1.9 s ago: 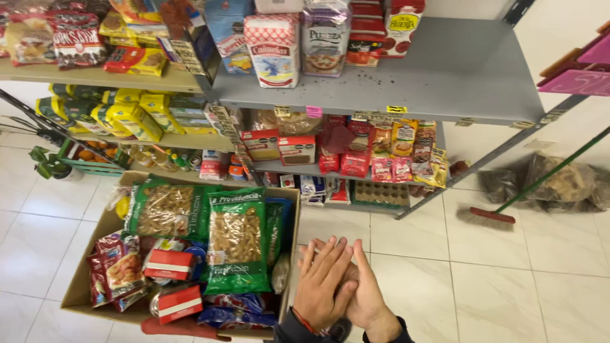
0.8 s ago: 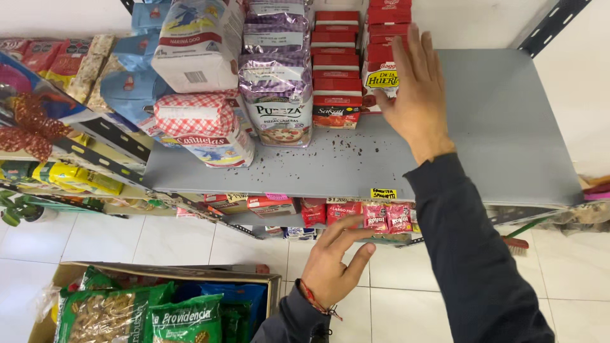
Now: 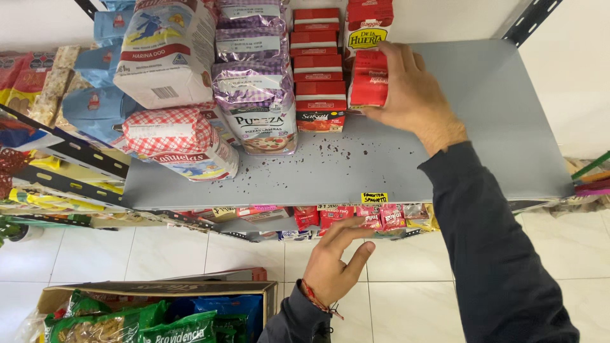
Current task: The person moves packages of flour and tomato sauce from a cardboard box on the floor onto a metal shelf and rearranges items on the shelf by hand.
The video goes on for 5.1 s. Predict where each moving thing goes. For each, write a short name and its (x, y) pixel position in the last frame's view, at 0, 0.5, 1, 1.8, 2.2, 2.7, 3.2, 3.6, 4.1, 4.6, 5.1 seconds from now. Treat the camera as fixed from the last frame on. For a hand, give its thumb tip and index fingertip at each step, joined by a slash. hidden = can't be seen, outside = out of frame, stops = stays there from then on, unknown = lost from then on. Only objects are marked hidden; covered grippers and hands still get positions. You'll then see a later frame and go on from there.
De La Huerta tomato puree carton: (367, 93) (378, 181) outside outside outside outside outside outside outside outside outside
De La Huerta tomato puree carton: (370, 65) (383, 143) outside hidden hidden outside outside outside outside outside outside
left hand: (369, 245)/(372, 232) (358, 195)/(335, 144) outside/(362, 316) outside outside outside outside outside outside outside outside
right hand: (363, 112)/(379, 46) (382, 177)/(390, 134) outside/(377, 341) outside outside outside outside outside outside outside outside

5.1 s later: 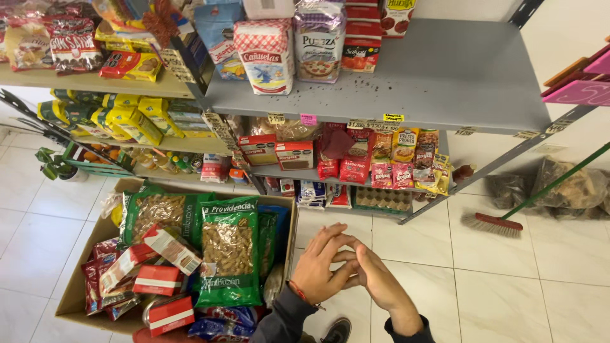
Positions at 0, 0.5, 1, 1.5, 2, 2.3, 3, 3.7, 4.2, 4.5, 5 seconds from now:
De La Huerta tomato puree carton: (398, 16) (398, 16) (398, 16) outside (427, 52) (427, 76) (357, 279) (272, 311) (148, 309) (124, 307) (127, 298)
De La Huerta tomato puree carton: hidden hidden outside outside (436, 15) (437, 37) (333, 277) (203, 336) (100, 314) (100, 304) (104, 301)
left hand: (355, 259)/(355, 240) (382, 136)/(382, 132) (402, 7)/outside outside (438, 15)/(407, 12) (425, 31)/(416, 37) (348, 298)/(320, 258) (190, 320)/(198, 306) (84, 304)/(82, 305) (86, 297)/(82, 297) (78, 295)/(88, 300)
right hand: (359, 244)/(332, 239) (385, 159)/(372, 158) (409, 18)/(413, 11) outside (436, 42)/(458, 22) (402, 86)/(423, 64) unknown

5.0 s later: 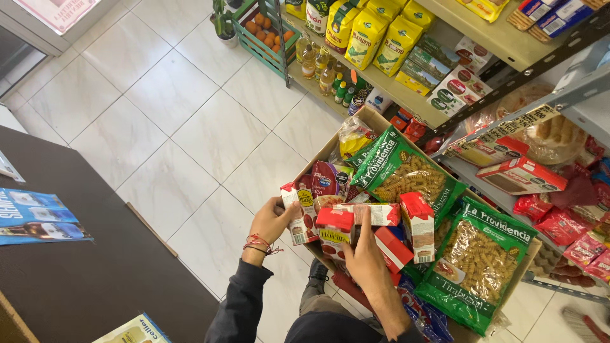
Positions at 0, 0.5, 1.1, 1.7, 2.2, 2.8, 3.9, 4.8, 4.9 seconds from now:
small red Salsati tomato carton: outside outside outside outside outside outside outside (465, 279) (459, 283)
small red Salsati tomato carton: outside outside outside outside outside outside outside (468, 249) (461, 251)
left hand: (297, 203)/(287, 204) (301, 214)/(289, 207) (529, 334)/(528, 312) outside outside outside outside (460, 254)/(436, 222) (442, 252)/(426, 225)
right hand: (342, 244)/(365, 207) (357, 266)/(364, 234) outside/(510, 304) outside outside outside outside (474, 248)/(467, 221) (466, 250)/(459, 224)

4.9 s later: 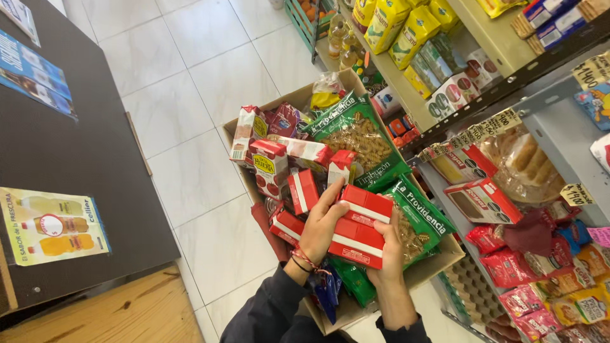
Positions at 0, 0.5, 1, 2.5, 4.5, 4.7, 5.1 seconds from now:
small red Salsati tomato carton: (356, 244) (349, 239) (318, 242) (324, 260) hidden hidden hidden
small red Salsati tomato carton: (366, 208) (364, 203) (369, 210) (378, 198) hidden hidden hidden
left hand: (347, 200)/(346, 177) (330, 244)/(336, 221) (308, 214)/(313, 216) (334, 265)/(330, 237) outside outside outside
right hand: (378, 217)/(385, 196) (379, 218)/(390, 189) (377, 204)/(389, 202) (385, 220)/(407, 202) outside unknown

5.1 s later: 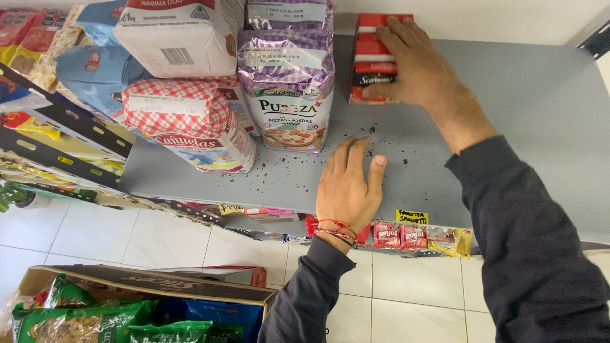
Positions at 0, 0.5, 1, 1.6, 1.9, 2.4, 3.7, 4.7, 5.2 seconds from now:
small red Salsati tomato carton: (376, 76) (391, 172) (384, 188) (370, 301) outside outside outside outside outside
small red Salsati tomato carton: (377, 30) (397, 133) (393, 144) (370, 258) outside outside outside outside outside
left hand: (380, 158)/(367, 140) (373, 172)/(343, 120) (355, 164)/(355, 130) (344, 309)/(326, 245) outside outside outside outside outside
right hand: (363, 94)/(378, 27) (378, 206)/(394, 140) (396, 167)/(428, 133) (388, 290)/(406, 231) outside/(361, 321) outside outside outside outside

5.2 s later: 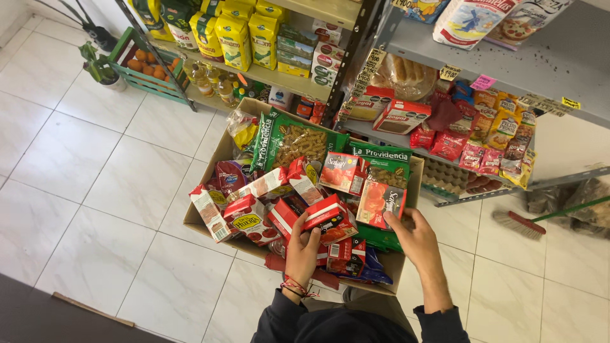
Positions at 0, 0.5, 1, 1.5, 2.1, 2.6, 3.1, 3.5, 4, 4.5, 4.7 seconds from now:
purple and white Pureza flour bag: (522, 23) (522, 23) (522, 23) (522, 23) (522, 23) outside (543, 9) (579, 28) (574, 36) outside outside
left hand: (315, 228)/(309, 213) (312, 232)/(312, 225) (383, 231)/(385, 223) (550, 253)/(546, 212) (581, 175)/(570, 137) (517, 116)/(501, 128) (546, 70)/(529, 62) outside (580, 19)/(555, 8) outside outside
right hand: (388, 213)/(393, 214) (388, 223)/(396, 216) (391, 231)/(382, 204) (542, 198)/(478, 180) (581, 161)/(520, 152) (519, 26)/(553, 8) (530, 29)/(553, 10) (551, 52)/(573, 31) (561, 55)/(571, 35) outside outside

